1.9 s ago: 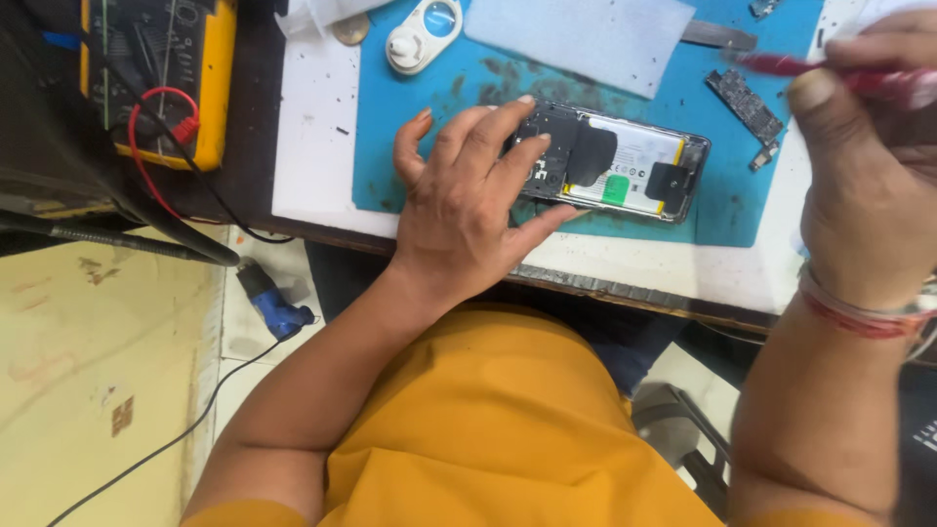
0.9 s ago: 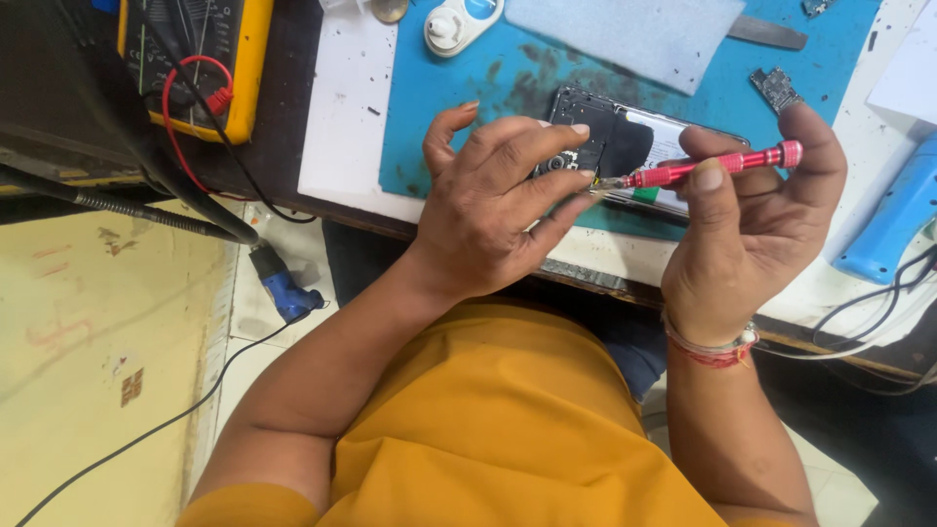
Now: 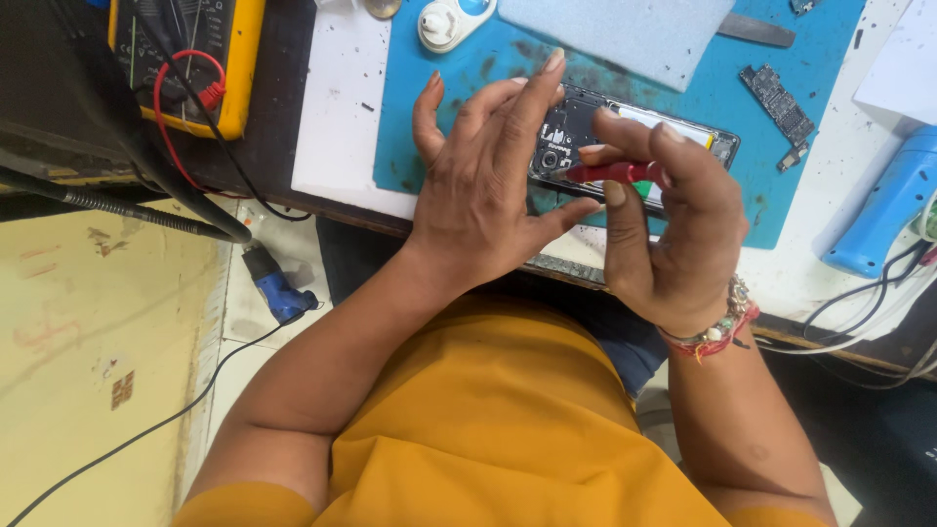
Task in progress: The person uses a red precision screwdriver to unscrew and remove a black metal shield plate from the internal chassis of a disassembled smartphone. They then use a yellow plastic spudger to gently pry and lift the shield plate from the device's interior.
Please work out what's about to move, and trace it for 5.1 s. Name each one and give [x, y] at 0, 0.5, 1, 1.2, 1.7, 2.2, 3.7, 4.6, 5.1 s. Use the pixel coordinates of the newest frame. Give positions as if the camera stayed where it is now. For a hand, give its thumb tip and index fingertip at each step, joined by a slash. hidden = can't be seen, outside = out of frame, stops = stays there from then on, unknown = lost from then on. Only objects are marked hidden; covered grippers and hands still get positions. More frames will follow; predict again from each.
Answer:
red precision screwdriver: [615, 173] [582, 168] [597, 186] hidden hidden hidden [680, 168] [660, 125] [612, 68]
left hand: [605, 211]/[549, 67] [594, 208]/[548, 69] [578, 206]/[554, 70] [576, 202]/[549, 63] [566, 202]/[546, 67] [568, 202]/[549, 66] [578, 176]/[563, 163] [587, 189]/[549, 119] [591, 188]/[560, 144]
right hand: [612, 177]/[662, 129] [584, 171]/[608, 132] [556, 173]/[590, 160] [585, 185]/[641, 205] [567, 175]/[639, 202] [565, 171]/[629, 182] [688, 178]/[757, 152] [671, 138]/[735, 85] [625, 76]/[629, 29]

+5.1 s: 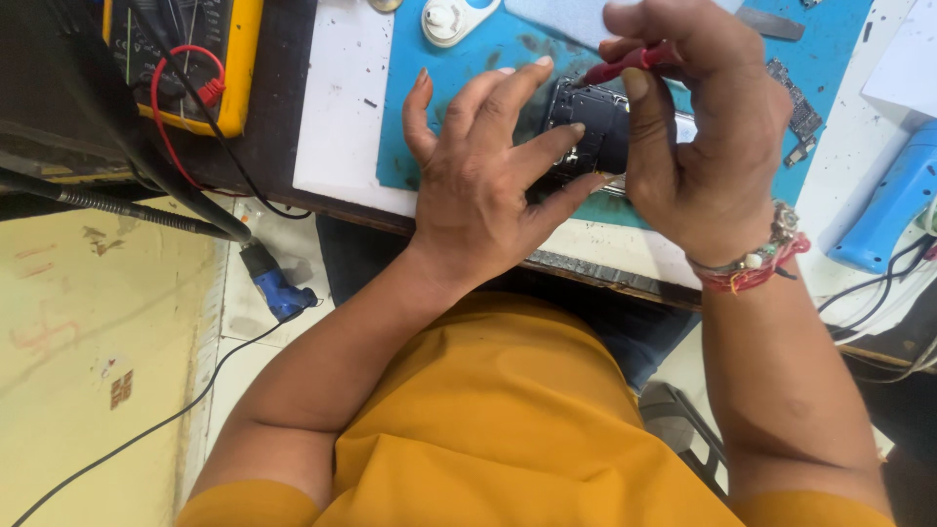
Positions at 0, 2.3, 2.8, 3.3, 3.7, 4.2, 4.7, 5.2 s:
red precision screwdriver: [630, 64] hidden hidden [678, 118] [682, 137] [666, 159] [686, 72] [654, 69]
left hand: [603, 186]/[571, 142] [588, 175]/[569, 143] [575, 167]/[559, 124] [570, 165]/[568, 155] [566, 169]/[564, 163] [572, 171]/[567, 161] [604, 189]/[569, 133] [604, 186]/[565, 143]
right hand: [643, 73]/[650, 25] outside outside [704, 106]/[748, 68] [686, 138]/[759, 102] [663, 170]/[728, 127] [688, 86]/[740, 36] [679, 74]/[692, 39]

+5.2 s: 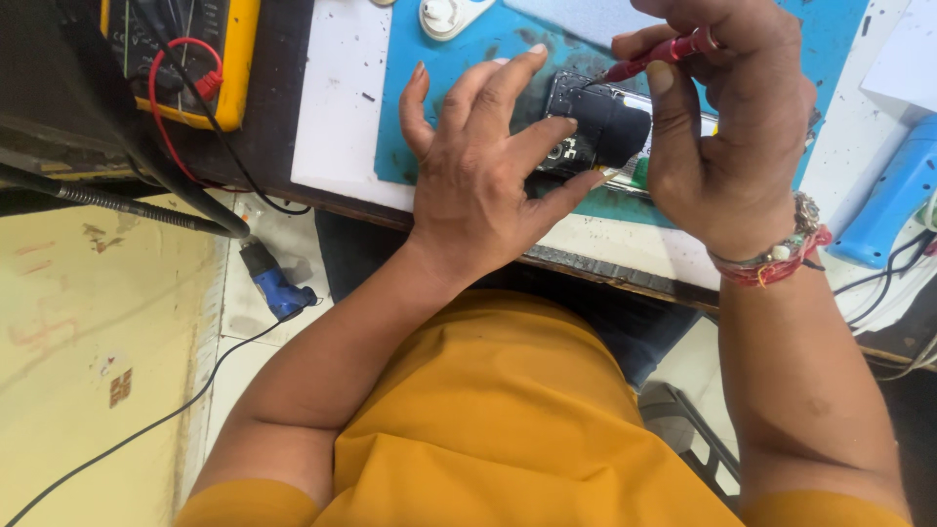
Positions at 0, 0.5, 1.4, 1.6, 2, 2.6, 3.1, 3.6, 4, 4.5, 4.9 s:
red precision screwdriver: [651, 57] [639, 62] [639, 51] [632, 57] [639, 49] [745, 46] [746, 48] [748, 50] [750, 51] [829, 45] [820, 136]
left hand: [601, 179]/[562, 136] [600, 180]/[561, 137] [596, 180]/[560, 135] [597, 178]/[559, 137] [594, 175]/[558, 134] [661, 184]/[641, 44] [657, 181]/[640, 48] [650, 179]/[634, 44] [650, 181]/[634, 45] [651, 178]/[640, 48] [655, 201]/[641, 145]
right hand: [676, 62]/[689, 26] [623, 52]/[658, 23] [651, 51]/[681, 29] [633, 58]/[664, 45] [634, 43]/[669, 37] [705, 64]/[719, 64] [696, 63]/[713, 51] [702, 72]/[718, 63] [716, 78]/[721, 71] [885, 49]/[865, 35] [845, 142]/[931, 118]

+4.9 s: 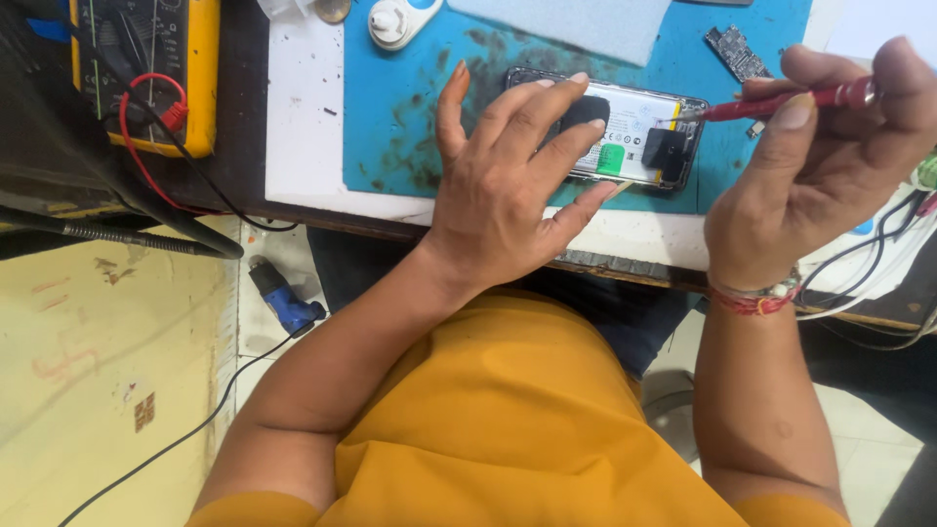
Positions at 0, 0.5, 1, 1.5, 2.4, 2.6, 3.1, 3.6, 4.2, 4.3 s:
red precision screwdriver: [776, 104] [749, 132] [723, 154] [704, 168] [569, 132] [549, 131] [544, 137] [536, 141] hidden hidden
left hand: [615, 187]/[595, 130] [613, 175]/[610, 149] [602, 172]/[597, 162] [596, 173]/[593, 162] [550, 197]/[477, 45] [556, 191]/[479, 48] [549, 186]/[481, 48] stops
right hand: [803, 108]/[887, 73] [789, 136]/[858, 99] [751, 153]/[835, 132] [720, 167]/[808, 142] [585, 136]/[607, 91] [562, 129]/[575, 101] [556, 133]/[619, 118] [549, 143]/[593, 134] [537, 125]/[620, 131] [537, 134]/[595, 129]

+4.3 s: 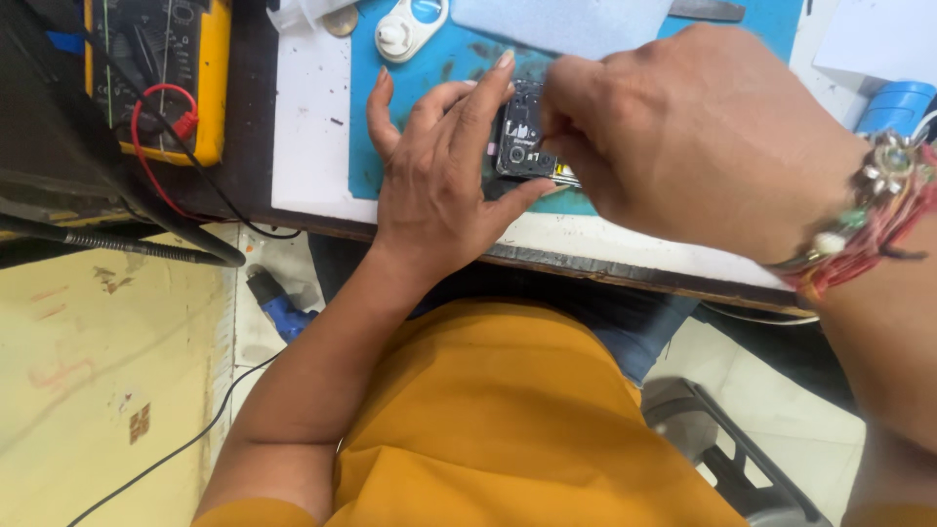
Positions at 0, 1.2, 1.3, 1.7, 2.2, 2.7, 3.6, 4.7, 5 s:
red precision screwdriver: hidden [774, 54] [756, 78] [644, 150] [593, 164] [591, 136] hidden hidden hidden
left hand: [557, 186]/[502, 60] [561, 177]/[537, 121] [558, 175]/[536, 128] [548, 168]/[535, 146] [538, 167]/[532, 161] [567, 202]/[512, 70] [552, 198]/[513, 62] [547, 198]/[515, 78] [548, 197]/[516, 81]
right hand: [555, 137]/[610, 132] [777, 53]/[855, 29] [762, 83]/[838, 63] [661, 160]/[721, 141] [607, 179]/[648, 142] [599, 141]/[611, 85] [558, 121]/[590, 105] [566, 141]/[584, 126] [571, 144]/[577, 122]

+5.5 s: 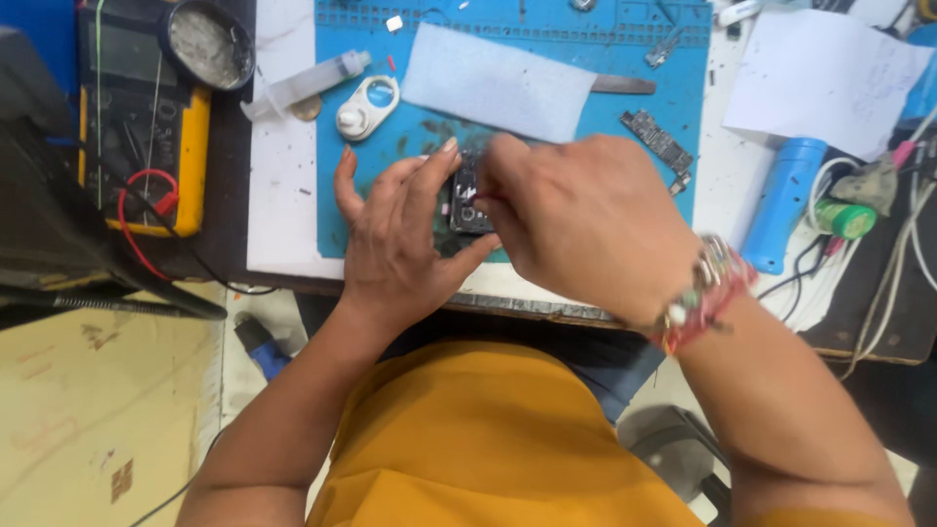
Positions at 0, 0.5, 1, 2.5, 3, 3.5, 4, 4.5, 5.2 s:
red precision screwdriver: [482, 196] [672, 159] [591, 56] [695, 122] [634, 187] [602, 198] [592, 199] [539, 183] [515, 165]
white foam sheet: [498, 82] [498, 82] [504, 83] [477, 78] stops
left hand: [495, 245]/[448, 146] [502, 250]/[455, 136] [546, 200]/[506, 99] [487, 200]/[491, 168] [526, 212]/[510, 172] [511, 205]/[512, 189] [504, 205]/[503, 191] [532, 244]/[464, 116] [519, 256]/[439, 120]
right hand: [472, 187]/[514, 192] [652, 164]/[681, 147] [560, 73]/[577, 55] [701, 119]/[761, 94] [661, 193]/[712, 176] [626, 210]/[672, 193] [614, 213]/[659, 197] [560, 194]/[574, 159] [482, 169]/[502, 144]

